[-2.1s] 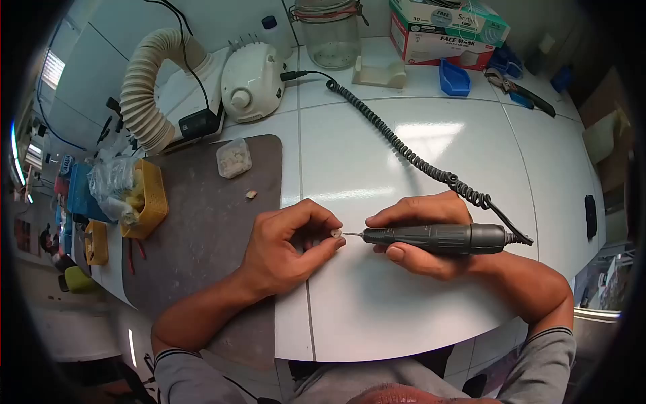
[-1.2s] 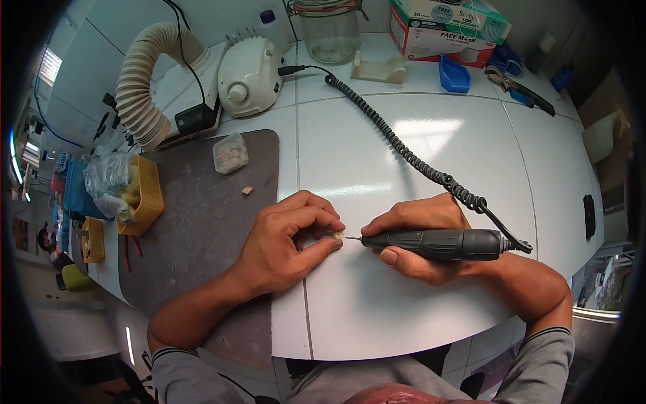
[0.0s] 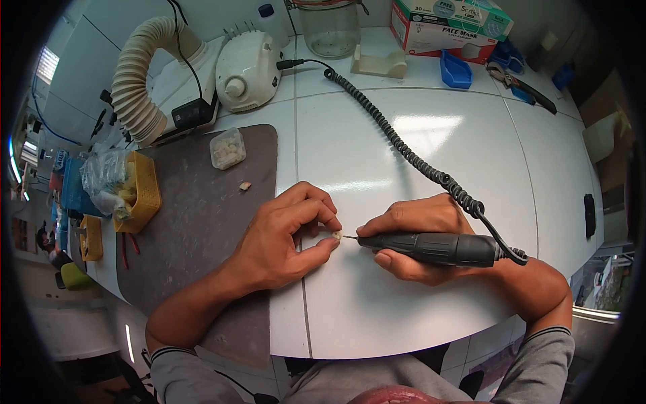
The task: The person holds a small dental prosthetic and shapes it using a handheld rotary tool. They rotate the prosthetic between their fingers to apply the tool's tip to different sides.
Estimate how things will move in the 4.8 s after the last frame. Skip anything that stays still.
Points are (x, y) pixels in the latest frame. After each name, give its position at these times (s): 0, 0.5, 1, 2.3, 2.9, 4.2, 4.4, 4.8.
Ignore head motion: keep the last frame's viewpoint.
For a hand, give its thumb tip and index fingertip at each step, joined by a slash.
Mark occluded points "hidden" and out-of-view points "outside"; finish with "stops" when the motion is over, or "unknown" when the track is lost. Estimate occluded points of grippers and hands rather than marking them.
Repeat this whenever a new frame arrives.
black handheld rotary tool: (430, 247) (434, 248) (430, 248) (426, 249) (444, 219) (436, 226) stops
right hand: (383, 259)/(368, 237) (386, 261)/(371, 238) (383, 258)/(369, 234) (380, 258)/(366, 236) (394, 234)/(378, 208) (388, 238)/(372, 213) stops

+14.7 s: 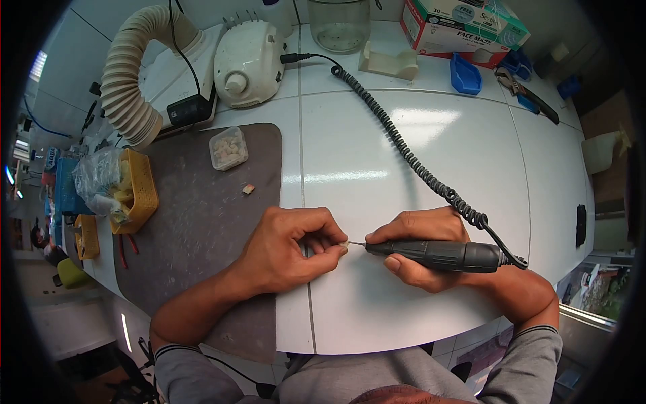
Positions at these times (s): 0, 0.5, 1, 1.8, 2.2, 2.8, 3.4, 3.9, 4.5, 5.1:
right hand: (388, 262)/(375, 239) (390, 264)/(375, 239) (394, 263)/(379, 238) (394, 265)/(377, 237) (393, 265)/(376, 237) (397, 261)/(379, 235) (395, 264)/(379, 236) (395, 261)/(380, 234) (402, 260)/(382, 232) (396, 264)/(379, 236)

